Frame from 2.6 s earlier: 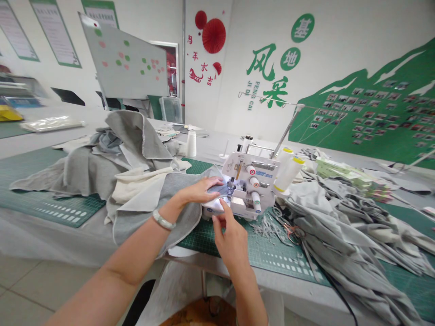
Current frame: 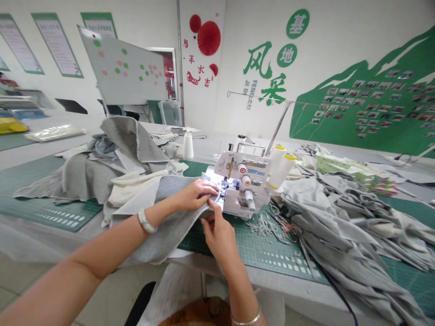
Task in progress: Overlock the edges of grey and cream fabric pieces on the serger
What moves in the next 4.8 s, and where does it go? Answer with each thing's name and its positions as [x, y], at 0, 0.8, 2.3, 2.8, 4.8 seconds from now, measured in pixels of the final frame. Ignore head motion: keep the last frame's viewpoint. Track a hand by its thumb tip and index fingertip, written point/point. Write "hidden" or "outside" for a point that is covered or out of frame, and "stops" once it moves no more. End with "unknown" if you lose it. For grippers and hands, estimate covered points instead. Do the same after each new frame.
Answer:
grey fabric piece with cream backing: [170, 217] [176, 228] [185, 249] [185, 252] [186, 237]
left hand: [210, 197]/[219, 198] [216, 211]/[224, 203] [217, 210]/[222, 198] [215, 215]/[224, 202] [226, 152]/[224, 158]
right hand: [205, 221]/[208, 202] [215, 222]/[213, 223] [203, 275]/[202, 261] [219, 265]/[219, 252] [213, 217]/[216, 204]

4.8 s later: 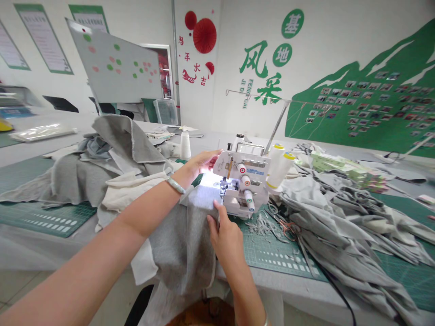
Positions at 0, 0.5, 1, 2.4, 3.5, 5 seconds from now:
left hand: [224, 151]/[222, 158] [233, 153]/[233, 155] [227, 154]/[224, 159] [216, 198]/[221, 197] [211, 200]/[219, 197] [210, 198]/[219, 196]

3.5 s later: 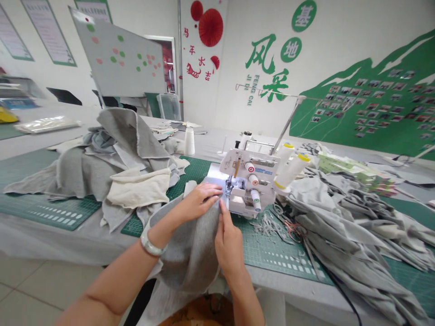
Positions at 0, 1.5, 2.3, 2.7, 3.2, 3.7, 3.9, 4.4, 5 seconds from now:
grey fabric piece with cream backing: [190, 240] [191, 241] [190, 238] [191, 236] [192, 229] [189, 217] [189, 215] [188, 209] [190, 206]

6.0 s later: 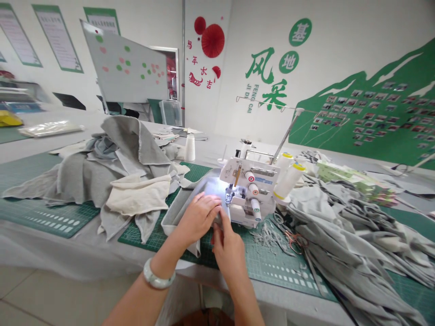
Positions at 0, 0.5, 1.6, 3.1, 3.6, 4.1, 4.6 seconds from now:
grey fabric piece with cream backing: [192, 208] [193, 203] [194, 201] [196, 215] [196, 215] [197, 214] [191, 224]
left hand: [219, 207]/[226, 204] [215, 203]/[224, 200] [218, 196]/[223, 195] [234, 160]/[230, 168] [238, 163]/[239, 167] unknown

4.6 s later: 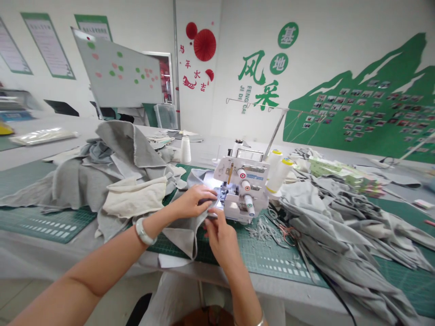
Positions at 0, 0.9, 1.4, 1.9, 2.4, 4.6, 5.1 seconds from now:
grey fabric piece with cream backing: [187, 222] [190, 227] [200, 249] [200, 247] [197, 245] [196, 236] [194, 236]
left hand: [211, 204]/[219, 204] [216, 213]/[225, 207] [218, 215]/[227, 207] [217, 217]/[227, 209] [214, 220]/[222, 211] [231, 155]/[230, 162] [232, 158]/[232, 162]
right hand: [208, 221]/[207, 213] [197, 245]/[202, 238] [202, 321]/[219, 298] [230, 290]/[225, 290] [216, 221]/[217, 205] [217, 223]/[216, 211] [216, 223]/[216, 210]

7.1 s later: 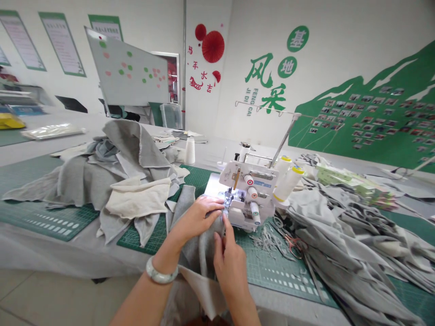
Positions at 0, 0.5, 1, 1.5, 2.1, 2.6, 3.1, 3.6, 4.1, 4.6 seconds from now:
grey fabric piece with cream backing: [198, 244] [199, 244] [199, 238] [198, 230] [199, 218] [197, 229] [194, 235] [195, 228] [195, 223] [194, 220]
left hand: [221, 212]/[228, 208] [219, 211]/[225, 209] [218, 211]/[224, 208] [214, 213]/[226, 212] [205, 231]/[213, 230] [180, 267]/[185, 278] [208, 213]/[216, 208] [216, 205]/[222, 196] [217, 200]/[221, 192] [218, 205]/[224, 200]
right hand: [219, 234]/[222, 217] [219, 236]/[224, 218] [220, 236]/[220, 217] [219, 235]/[219, 215] [218, 236]/[219, 216] [219, 237]/[218, 218] [215, 239]/[212, 220] [213, 236]/[213, 215] stops

